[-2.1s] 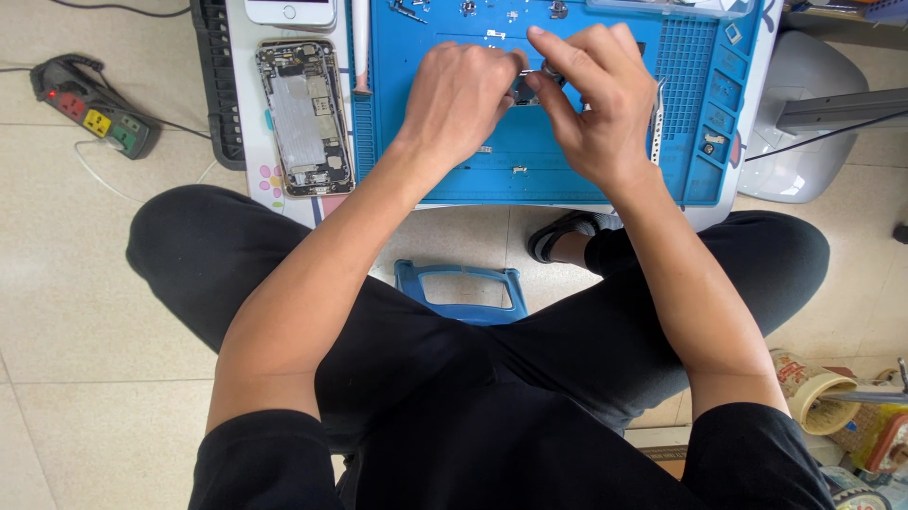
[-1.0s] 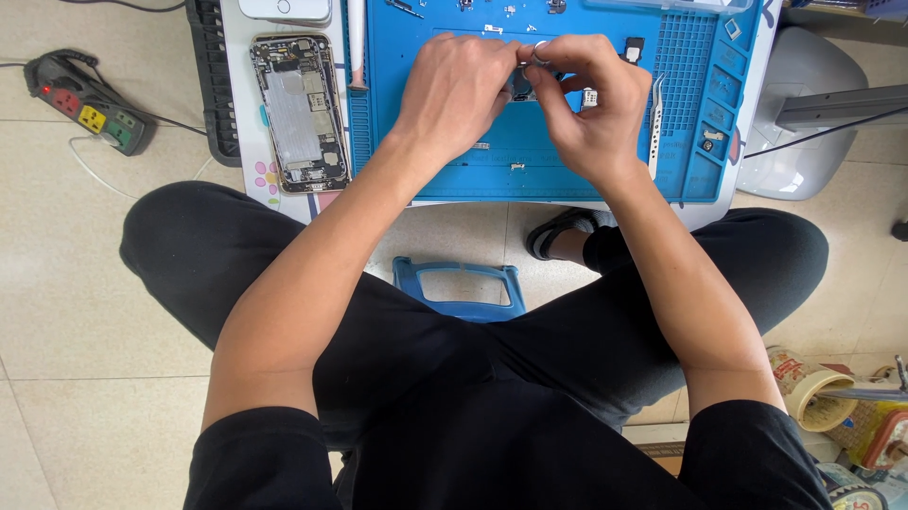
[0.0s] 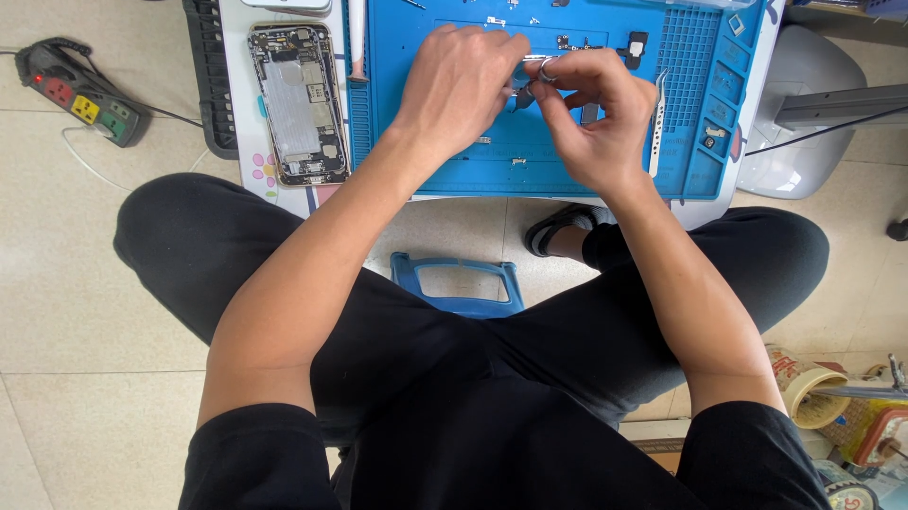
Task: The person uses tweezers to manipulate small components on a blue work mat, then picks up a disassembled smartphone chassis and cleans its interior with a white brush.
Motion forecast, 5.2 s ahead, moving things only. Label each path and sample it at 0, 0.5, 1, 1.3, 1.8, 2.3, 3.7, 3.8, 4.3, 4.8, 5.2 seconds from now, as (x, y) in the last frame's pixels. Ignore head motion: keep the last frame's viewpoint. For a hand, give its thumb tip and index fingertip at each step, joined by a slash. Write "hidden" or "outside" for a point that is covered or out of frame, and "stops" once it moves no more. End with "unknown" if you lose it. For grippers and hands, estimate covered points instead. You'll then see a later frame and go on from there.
gray precision screwdriver: (533, 84) (535, 86) (538, 91) (543, 89) (557, 78) (557, 70) (549, 66) (550, 68) (555, 57) (550, 59) (547, 59)
left hand: (507, 85)/(509, 68) (505, 98)/(509, 67) (513, 102)/(509, 66) (515, 101)/(513, 62) (516, 97)/(510, 64) (516, 87)/(513, 61) stops
right hand: (538, 82)/(549, 71) (542, 79)/(558, 69) (539, 83)/(555, 78) (544, 80)/(564, 75) (567, 64)/(587, 59) (568, 55)/(585, 51) (553, 54)/(567, 52) (555, 54)/(569, 50) (543, 45)/(569, 52) (556, 45)/(567, 47) (557, 51)/(564, 46)

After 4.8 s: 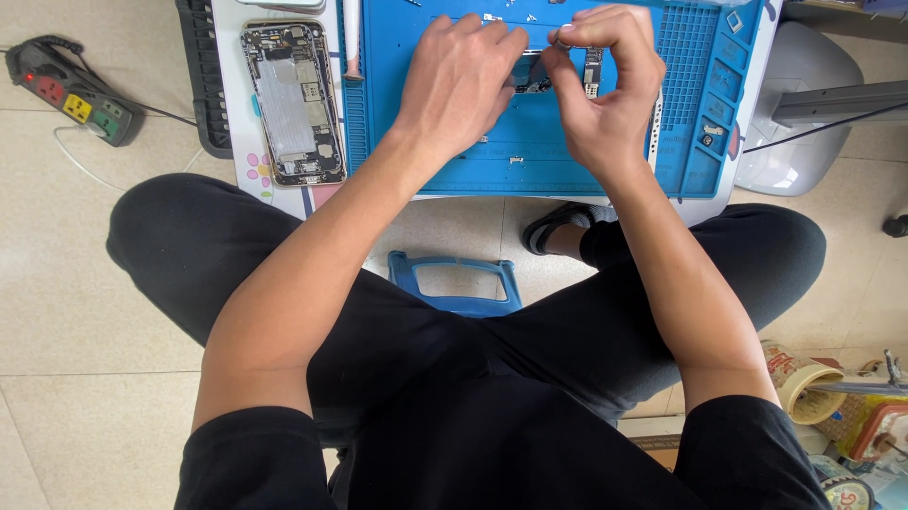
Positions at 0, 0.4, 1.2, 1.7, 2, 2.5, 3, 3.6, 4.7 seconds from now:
gray precision screwdriver: (546, 57) (544, 57) (542, 59) (549, 60) (558, 66) outside hidden hidden hidden
metal tweezers: (655, 125) (655, 125) (655, 125) (655, 125) (655, 125) (655, 125) (655, 125) (655, 125) (695, 115)
right hand: (552, 42)/(563, 44) (554, 49)/(561, 43) (541, 66)/(544, 45) (550, 52)/(564, 39) (568, 53)/(583, 41) outside unknown

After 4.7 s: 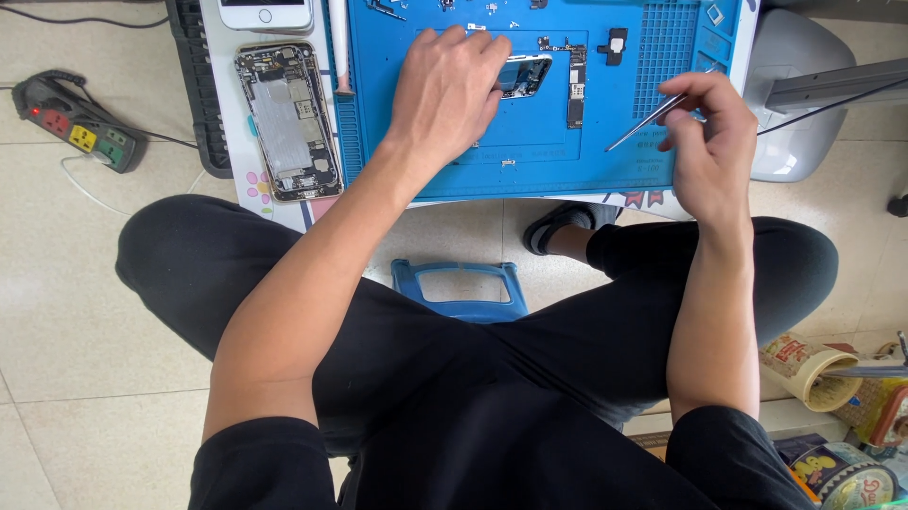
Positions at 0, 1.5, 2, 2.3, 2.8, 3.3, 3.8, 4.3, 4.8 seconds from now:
metal tweezers: (657, 113) (557, 121) (552, 121) (553, 121) (551, 120) (580, 112) (722, 66) (716, 60) (700, 58)
right hand: (675, 115)/(660, 92) (529, 120)/(530, 114) (524, 118)/(524, 114) (524, 119)/(524, 115) (523, 121)/(523, 117) (549, 108)/(549, 105) (687, 57)/(685, 60) (680, 53)/(679, 55) (664, 49)/(662, 48)

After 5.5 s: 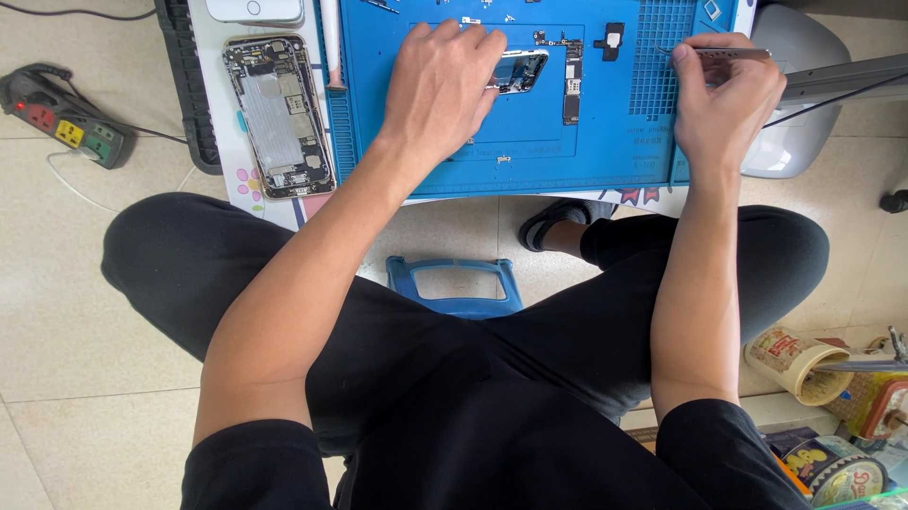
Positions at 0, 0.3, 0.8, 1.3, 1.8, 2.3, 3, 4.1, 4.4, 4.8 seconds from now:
metal tweezers: (718, 52) (713, 54) (667, 80) (560, 108) (564, 108) (726, 45) (709, 43) (574, 94) (574, 103) (585, 110)
right hand: (682, 42)/(678, 45) (678, 44)/(676, 48) (622, 71)/(621, 70) (530, 104)/(530, 102) (534, 102)/(532, 102) (691, 28)/(689, 33) (663, 29)/(665, 30) (539, 90)/(542, 92) (537, 99)/(541, 102) (544, 109)/(551, 110)

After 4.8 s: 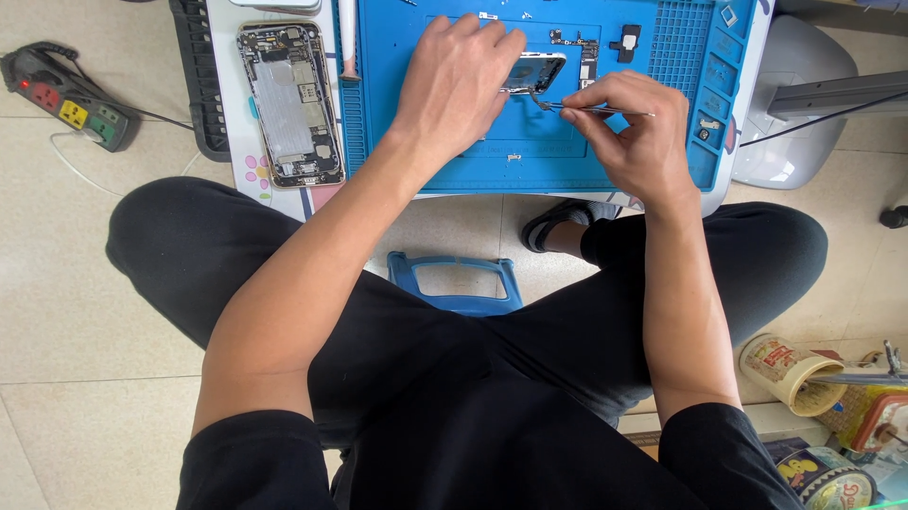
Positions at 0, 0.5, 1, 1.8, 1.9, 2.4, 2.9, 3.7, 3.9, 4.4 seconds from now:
metal tweezers: (603, 109) (695, 75) outside outside outside outside outside outside outside outside
small black flex cable: (541, 102) (601, 61) (413, 5) (377, 1) (376, 0) (384, 14) (371, 3) (377, 2) (375, 4) (383, 6)
left hand: (507, 91)/(506, 57) (503, 89)/(504, 59) (480, 89)/(502, 97) (484, 84)/(506, 100) (484, 83)/(505, 100) (486, 81)/(506, 96) (489, 81)/(509, 92) (488, 87)/(509, 107) stops
right hand: (562, 106)/(568, 108) (635, 63)/(642, 59) outside outside outside outside/(387, 8) (378, 3)/(388, 11) outside outside/(387, 1) (394, 3)/outside

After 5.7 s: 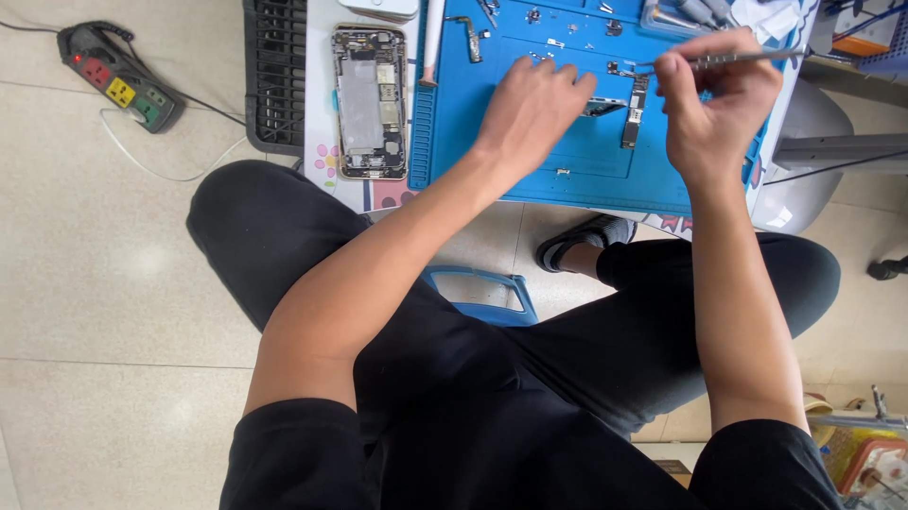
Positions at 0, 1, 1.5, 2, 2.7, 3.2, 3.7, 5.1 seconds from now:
silver smartphone chassis: (589, 106) (578, 101) (579, 102) (579, 102) (576, 101) (580, 109) (583, 105) (602, 83)
metal tweezers: (724, 58) (636, 120) (636, 119) (635, 120) (724, 93) hidden hidden (732, 121)
left hand: (552, 98)/(572, 95) (545, 94)/(568, 87) (543, 95)/(568, 87) (543, 96)/(568, 87) (547, 92)/(567, 89) (548, 97)/(556, 112) (549, 95)/(562, 101) (597, 60)/(604, 17)
right hand: (661, 53)/(670, 55) (600, 110)/(603, 115) (600, 109)/(604, 117) (599, 109)/(602, 116) (670, 70)/(663, 79) outside unknown

